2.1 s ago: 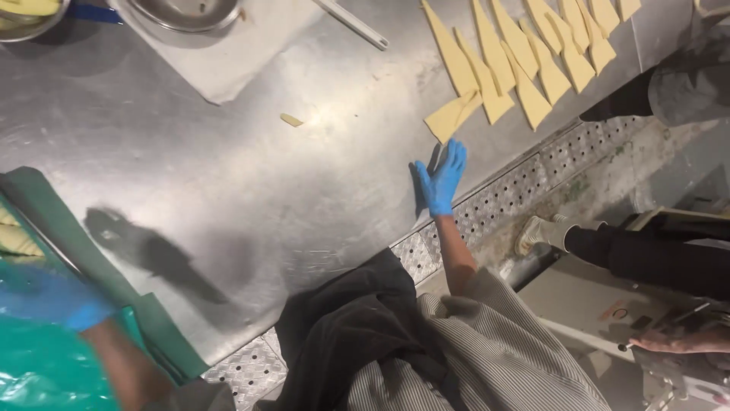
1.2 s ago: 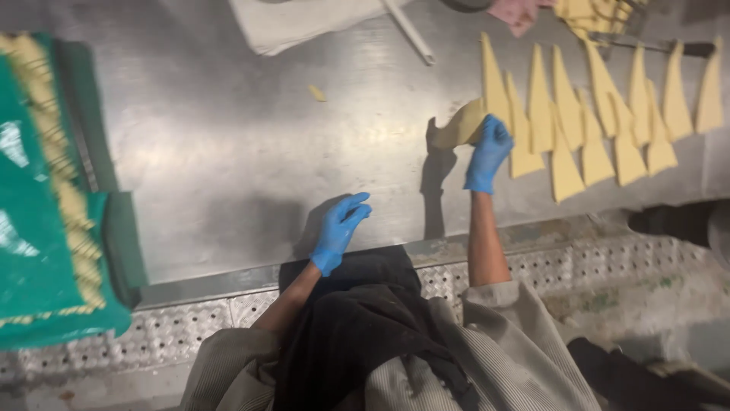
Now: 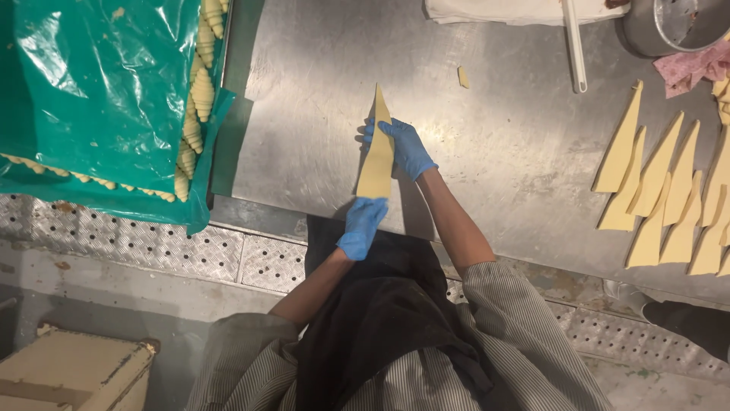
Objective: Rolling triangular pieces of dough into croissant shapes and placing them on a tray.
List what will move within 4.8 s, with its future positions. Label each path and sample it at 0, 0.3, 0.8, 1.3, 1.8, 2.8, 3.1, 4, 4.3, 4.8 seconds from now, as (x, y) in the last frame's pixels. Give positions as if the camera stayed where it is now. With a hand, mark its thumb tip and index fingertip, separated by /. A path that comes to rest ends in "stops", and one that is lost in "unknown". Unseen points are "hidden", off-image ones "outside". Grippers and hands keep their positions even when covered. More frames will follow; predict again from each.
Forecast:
dough triangle / croissant: (378, 154) (377, 147) (382, 131) (379, 107) (378, 130) (375, 151) (376, 148) (374, 137) stops
left hand: (375, 204)/(375, 190) (398, 220)/(387, 182) (400, 218)/(393, 179) (402, 217)/(394, 178) (392, 217)/(372, 174) (382, 255)/(370, 204) (382, 251)/(371, 202) (384, 236)/(371, 183) (385, 240)/(371, 185) (385, 218)/(373, 169)
right hand: (378, 123)/(369, 120) (375, 119)/(367, 116) (385, 40)/(376, 47) outside (400, 36)/(403, 18) (368, 235)/(377, 203) (367, 231)/(378, 199) (369, 211)/(376, 180) (369, 212)/(375, 182) (375, 190)/(378, 170)

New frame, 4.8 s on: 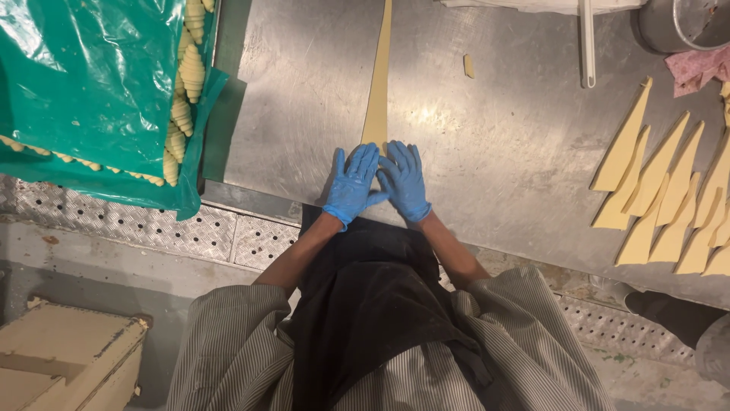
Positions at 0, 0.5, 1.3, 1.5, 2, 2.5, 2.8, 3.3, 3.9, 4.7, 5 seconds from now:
dough triangle / croissant: (376, 116) (379, 119) (380, 116) (380, 117) (397, 128) (443, 172) (464, 191) (485, 197) (498, 204) stops
left hand: (387, 202)/(376, 151) (374, 158)/(378, 140) (375, 151)/(376, 139) (376, 149)/(381, 134) (394, 133)/(397, 116) (438, 182)/(445, 153) (454, 200)/(466, 175) (471, 205)/(486, 177) (487, 215)/(500, 186) stops
right hand: (378, 174)/(381, 153) (381, 159)/(383, 145) (379, 158)/(381, 139) (381, 154)/(382, 136) (393, 147)/(425, 83) (448, 182)/(449, 121) (466, 208)/(467, 141) (486, 212)/(493, 148) (502, 222)/(511, 160) (507, 225)/(518, 163) (508, 224)/(520, 163)

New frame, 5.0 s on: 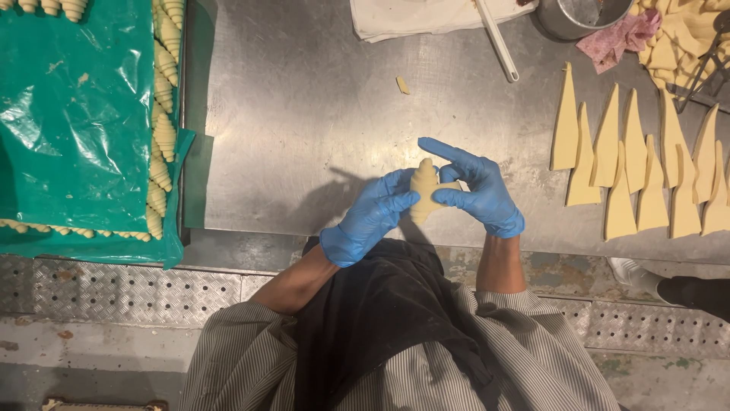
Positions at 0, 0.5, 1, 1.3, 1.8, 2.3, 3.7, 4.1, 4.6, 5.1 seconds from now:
dough triangle / croissant: (424, 190) (425, 189) (425, 187) (426, 186) (425, 187) (423, 187) (420, 187) (422, 185) (407, 177) (163, 60)
left hand: (413, 195)/(425, 172) (414, 197)/(424, 175) (413, 198)/(422, 172) (412, 194)/(421, 174) (411, 195)/(422, 173) (413, 197)/(424, 173) (414, 201)/(422, 173) (415, 198)/(420, 170) (397, 190)/(406, 159) (176, 66)/(159, 50)
right hand: (433, 202)/(430, 148) (431, 203)/(428, 150) (432, 202)/(429, 148) (432, 199)/(430, 148) (431, 199)/(430, 147) (432, 197)/(432, 146) (429, 193)/(433, 142) (436, 184)/(441, 137) (410, 166)/(405, 114) (402, 145)/(394, 147)

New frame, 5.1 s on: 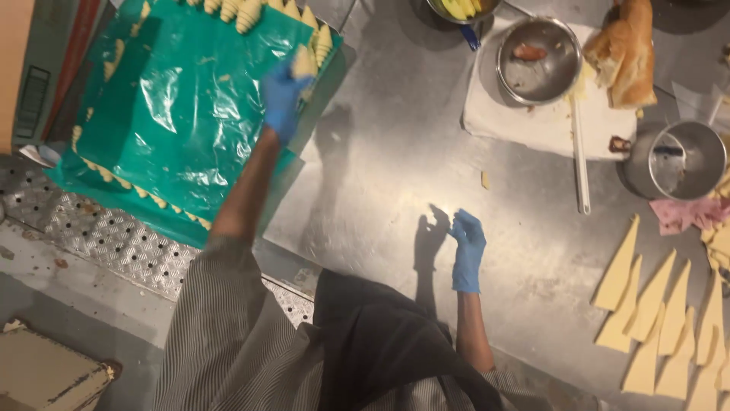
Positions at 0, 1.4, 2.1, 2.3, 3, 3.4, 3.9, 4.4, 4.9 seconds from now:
dough triangle / croissant: (622, 317) (622, 317) (704, 378) outside (516, 271) (486, 254) (465, 243) (427, 230) (424, 231)
flat dough triangle: (622, 317) (622, 317) (687, 371) outside (507, 268) (490, 267) (574, 276) (653, 324) (608, 288)
right hand: (461, 222)/(453, 219) (589, 376)/(577, 372) (619, 367)/(621, 369) (651, 338)/(656, 335) (477, 272)/(479, 254) (482, 264)/(479, 257) (594, 299)/(605, 294) (659, 319)/(671, 327) (444, 195)/(415, 194)

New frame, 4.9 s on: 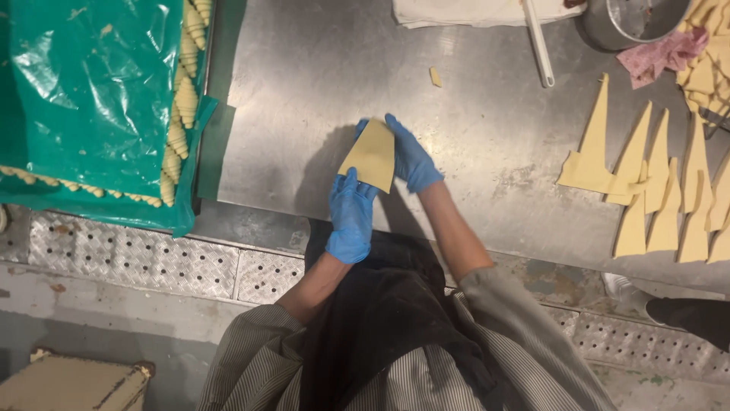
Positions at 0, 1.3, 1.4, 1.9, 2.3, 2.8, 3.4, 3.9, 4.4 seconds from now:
dough triangle / croissant: (372, 156) (365, 126) (364, 124) (366, 119) (364, 120) (365, 132) (366, 143) (360, 137) (362, 137)
left hand: (352, 172)/(356, 163) (393, 208)/(378, 170) (394, 207)/(378, 169) (397, 205)/(380, 166) (391, 210)/(376, 166) (371, 226)/(346, 172) (375, 241)/(360, 193) stops
right hand: (391, 114)/(362, 123) (360, 28)/(352, 39) (357, 12)/(349, 23) outside outside (367, 207)/(387, 174) (364, 225)/(370, 193) (359, 219)/(366, 187) (363, 216)/(368, 184)

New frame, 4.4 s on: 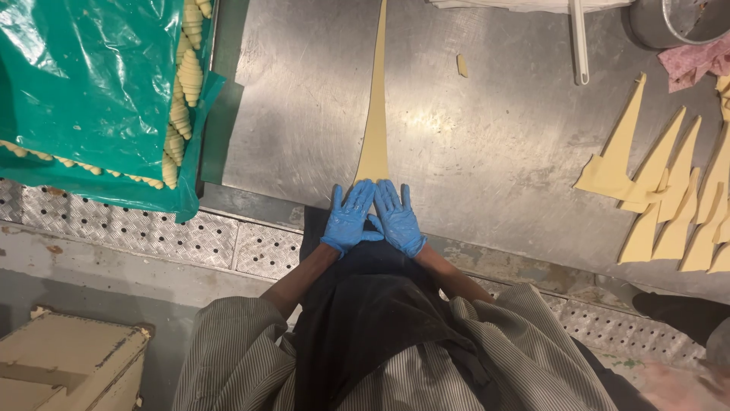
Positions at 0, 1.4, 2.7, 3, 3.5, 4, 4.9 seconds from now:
dough triangle / croissant: (374, 135) (374, 126) (376, 121) (375, 122) (375, 122) (377, 114) (444, 171)
left hand: (382, 238)/(371, 187) (384, 220)/(373, 168) (369, 162)/(372, 150) (370, 161)/(373, 149) (369, 159)/(375, 144) (370, 152)/(385, 122) (432, 188)/(440, 149)
right hand: (369, 217)/(377, 185) (369, 198)/(377, 167) (377, 167)/(379, 152) (375, 165)/(376, 149) (375, 161)/(375, 144) (377, 155)/(382, 133) (441, 200)/(446, 120)

